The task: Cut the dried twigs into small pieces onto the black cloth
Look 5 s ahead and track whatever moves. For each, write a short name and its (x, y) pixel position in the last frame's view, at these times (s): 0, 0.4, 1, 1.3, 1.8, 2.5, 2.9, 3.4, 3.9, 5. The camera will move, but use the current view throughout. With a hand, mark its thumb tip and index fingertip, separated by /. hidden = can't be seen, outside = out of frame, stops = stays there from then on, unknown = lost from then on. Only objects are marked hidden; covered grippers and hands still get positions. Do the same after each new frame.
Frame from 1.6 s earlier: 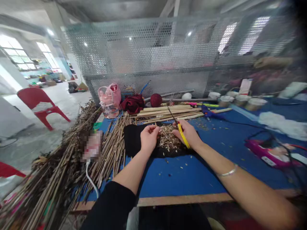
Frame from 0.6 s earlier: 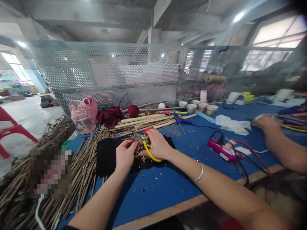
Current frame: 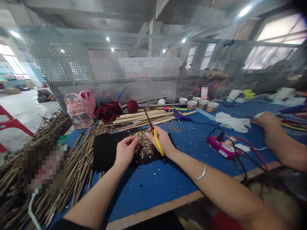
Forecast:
yellow and red handled scissors: (153, 128) (152, 128) (153, 128) (147, 130) (143, 136) (143, 138) (143, 137) (142, 136) (143, 132) (142, 133)
short dried twig: (139, 136) (144, 140) (145, 142) (136, 133) (135, 136) (135, 136) (135, 137) (132, 136) (138, 136) (133, 135)
left hand: (140, 138)/(139, 138) (144, 142)/(145, 141) (146, 145)/(149, 146) (137, 136)/(140, 136) (137, 137)/(140, 139) (137, 138)/(140, 141) (138, 138)/(141, 141) (133, 136)/(134, 138) (138, 139)/(138, 140) (134, 135)/(134, 135)
right hand: (146, 135)/(148, 133) (144, 138)/(146, 133) (145, 139)/(147, 133) (142, 145)/(147, 135) (139, 153)/(144, 139) (139, 153)/(147, 142) (139, 152)/(147, 140) (140, 147)/(148, 142) (139, 142)/(143, 136) (138, 146)/(143, 137)

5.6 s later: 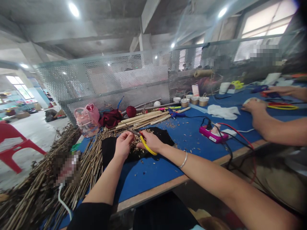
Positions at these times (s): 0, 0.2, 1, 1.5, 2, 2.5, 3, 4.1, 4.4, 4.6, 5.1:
yellow and red handled scissors: (140, 135) (139, 135) (139, 135) (140, 136) (140, 135) (140, 135) (145, 127) (138, 134) stops
left hand: (133, 133)/(133, 136) (133, 133)/(133, 136) (134, 135)/(133, 138) (135, 136)/(134, 138) (135, 136)/(134, 139) (134, 134)/(134, 138) (139, 138)/(139, 140) (132, 134)/(134, 133) stops
right hand: (136, 147)/(140, 138) (136, 147)/(142, 139) (136, 147)/(142, 137) (137, 147)/(143, 136) (139, 146)/(144, 139) (139, 144)/(145, 141) (139, 136)/(142, 134) (136, 147)/(141, 139) (136, 147)/(141, 138) (136, 147)/(143, 139) (139, 145)/(145, 140)

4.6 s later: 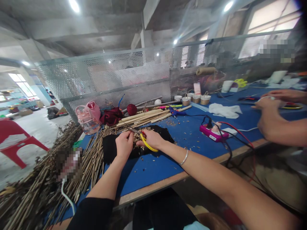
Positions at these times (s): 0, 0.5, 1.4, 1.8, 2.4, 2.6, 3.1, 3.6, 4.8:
yellow and red handled scissors: (140, 133) (140, 133) (142, 134) (148, 129) (152, 127) stops
black cloth: (136, 146) (136, 146) (136, 146) (138, 143) (140, 141) stops
left hand: (133, 133)/(135, 134) (133, 133)/(135, 132) (135, 135)/(138, 138) (119, 135)/(117, 135) (123, 139)/(124, 134) (134, 143)/(135, 138) (113, 134)/(115, 135) (118, 131)/(114, 131) (110, 105)/(109, 107)
right hand: (136, 144)/(143, 137) (139, 142)/(145, 138) (141, 143)/(147, 139) (147, 138)/(149, 129) (150, 133)/(153, 130) stops

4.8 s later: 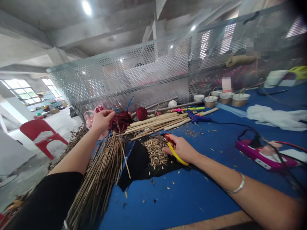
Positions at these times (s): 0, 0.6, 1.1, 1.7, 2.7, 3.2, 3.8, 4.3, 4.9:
yellow and red handled scissors: (166, 140) (173, 136) (170, 137) (173, 136) (170, 137) (177, 131) (173, 133) (164, 142) (168, 138)
long dried twig: (123, 151) (159, 156) (161, 165) (159, 167) (159, 168) (159, 165) (154, 157) (146, 144) (146, 141)
left hand: (116, 113)/(115, 114) (155, 127)/(154, 131) (160, 133)/(159, 136) (134, 162)/(133, 153) (126, 152)/(124, 155) (147, 143)/(145, 147) (155, 139)/(153, 146) (144, 134)/(142, 138) (135, 133)/(135, 132)
right hand: (163, 149)/(169, 145) (168, 147)/(166, 149) (162, 154)/(165, 150) (164, 147)/(167, 147) (163, 148)/(166, 150) (168, 136)/(174, 139) (163, 143)/(169, 144) (159, 158)/(162, 155) (162, 153)/(165, 149)

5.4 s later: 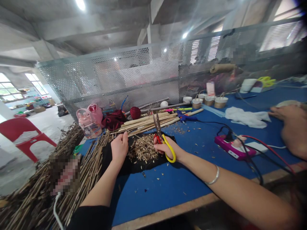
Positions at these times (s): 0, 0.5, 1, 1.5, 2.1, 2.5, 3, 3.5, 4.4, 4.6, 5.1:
yellow and red handled scissors: (160, 134) (157, 135) (162, 131) (154, 137) (156, 136) (155, 135) (162, 131) (160, 132) (157, 131) (150, 125) (156, 130)
long dried twig: (136, 135) (146, 142) (137, 136) (147, 144) (147, 143) (143, 144) (139, 143) (132, 137) (137, 134) (141, 133) (139, 137)
left hand: (126, 133)/(128, 141) (145, 141)/(145, 143) (131, 140)/(132, 142) (145, 142)/(144, 140) (145, 143)/(145, 146) (150, 147)/(148, 152) (142, 143)/(142, 152) (121, 140)/(124, 145) (129, 136)/(131, 137) (134, 134)/(134, 136) (132, 140)/(133, 139)
right hand: (154, 147)/(156, 144) (152, 148)/(155, 145) (155, 144)/(157, 141) (149, 150)/(153, 146) (151, 147)/(153, 144) (149, 150)/(153, 145) (154, 144)/(157, 140) (153, 146)/(155, 142) (154, 138)/(159, 137) (145, 133)/(151, 134) (146, 136)/(150, 138)

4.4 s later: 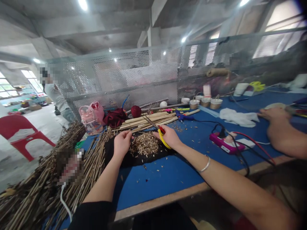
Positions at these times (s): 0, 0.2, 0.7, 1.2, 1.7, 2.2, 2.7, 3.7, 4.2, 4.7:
yellow and red handled scissors: (158, 128) (152, 122) (157, 126) (156, 127) (162, 123) (154, 133) (146, 134) stops
long dried twig: (139, 130) (143, 129) (141, 132) (147, 137) (149, 141) (144, 135) (140, 143) (152, 157) stops
left hand: (131, 132)/(133, 133) (136, 129)/(136, 132) (134, 135)/(135, 135) (145, 140)/(147, 140) (145, 145)/(149, 140) (138, 135)/(137, 135) (137, 133)/(138, 133) (150, 143)/(149, 140) stops
right hand: (155, 134)/(159, 134) (147, 128)/(152, 130) (148, 131)/(151, 134) (147, 133)/(150, 134) (154, 125)/(153, 132) (157, 143)/(159, 138) (144, 143)/(148, 143) stops

